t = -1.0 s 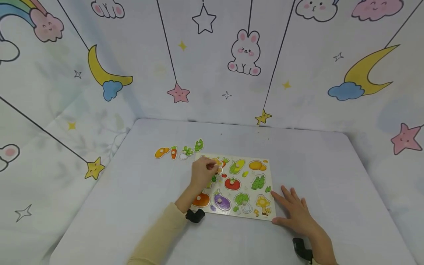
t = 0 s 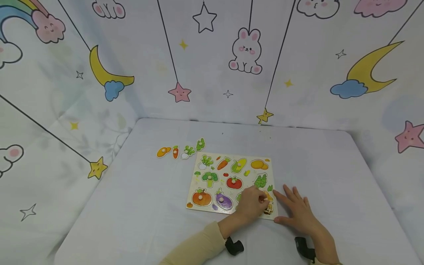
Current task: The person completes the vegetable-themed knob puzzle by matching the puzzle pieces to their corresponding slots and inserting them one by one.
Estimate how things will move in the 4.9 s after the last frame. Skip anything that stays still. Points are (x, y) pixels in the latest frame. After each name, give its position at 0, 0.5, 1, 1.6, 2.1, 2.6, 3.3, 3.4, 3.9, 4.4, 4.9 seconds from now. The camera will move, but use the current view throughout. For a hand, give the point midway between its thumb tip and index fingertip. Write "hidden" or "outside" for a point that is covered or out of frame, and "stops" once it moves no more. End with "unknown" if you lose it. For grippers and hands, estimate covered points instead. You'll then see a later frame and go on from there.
orange potato puzzle piece: (164, 152) (164, 152) (164, 152) (164, 152) (164, 151) (164, 151) (165, 150) (165, 150) (181, 144) (227, 147) (257, 160)
left hand: (269, 200) (269, 203) (269, 204) (251, 183) (176, 147) (162, 150) (163, 151) (163, 150) (181, 144) (228, 147) (257, 159)

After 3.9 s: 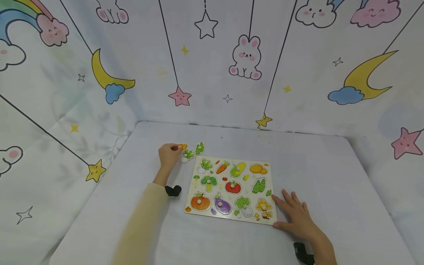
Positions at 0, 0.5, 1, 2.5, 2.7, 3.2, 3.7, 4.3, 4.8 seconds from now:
orange potato puzzle piece: (181, 147) (227, 150) (256, 163) (261, 170) stops
left hand: (181, 147) (227, 151) (256, 163) (261, 170) (261, 170) (254, 156) (186, 145) (175, 155) (175, 155)

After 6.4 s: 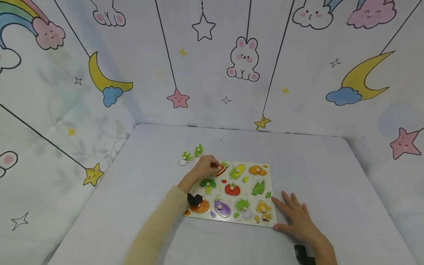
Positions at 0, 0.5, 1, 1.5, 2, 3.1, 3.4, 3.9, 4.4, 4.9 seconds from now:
white radish puzzle piece: (185, 158) (185, 158) (185, 158) (186, 158) (186, 158) (192, 156) (197, 161) (203, 166) stops
left hand: (222, 169) (223, 171) (223, 170) (194, 155) (185, 158) (191, 158) (197, 160) (203, 166) (204, 168) (205, 169)

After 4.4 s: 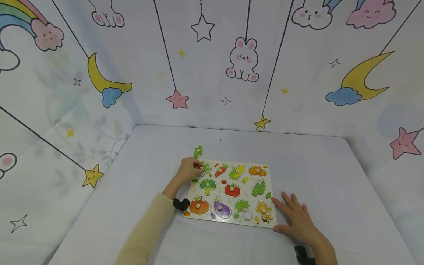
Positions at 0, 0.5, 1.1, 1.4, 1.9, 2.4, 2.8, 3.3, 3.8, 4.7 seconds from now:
green pea pod puzzle piece: (198, 151) (198, 151) (198, 151) (199, 151) (199, 151) (198, 150) (202, 146) (238, 162) (262, 183) (261, 187)
left hand: (204, 169) (204, 170) (200, 156) (199, 149) (201, 150) (199, 149) (205, 146) (240, 162) (264, 185) (263, 190)

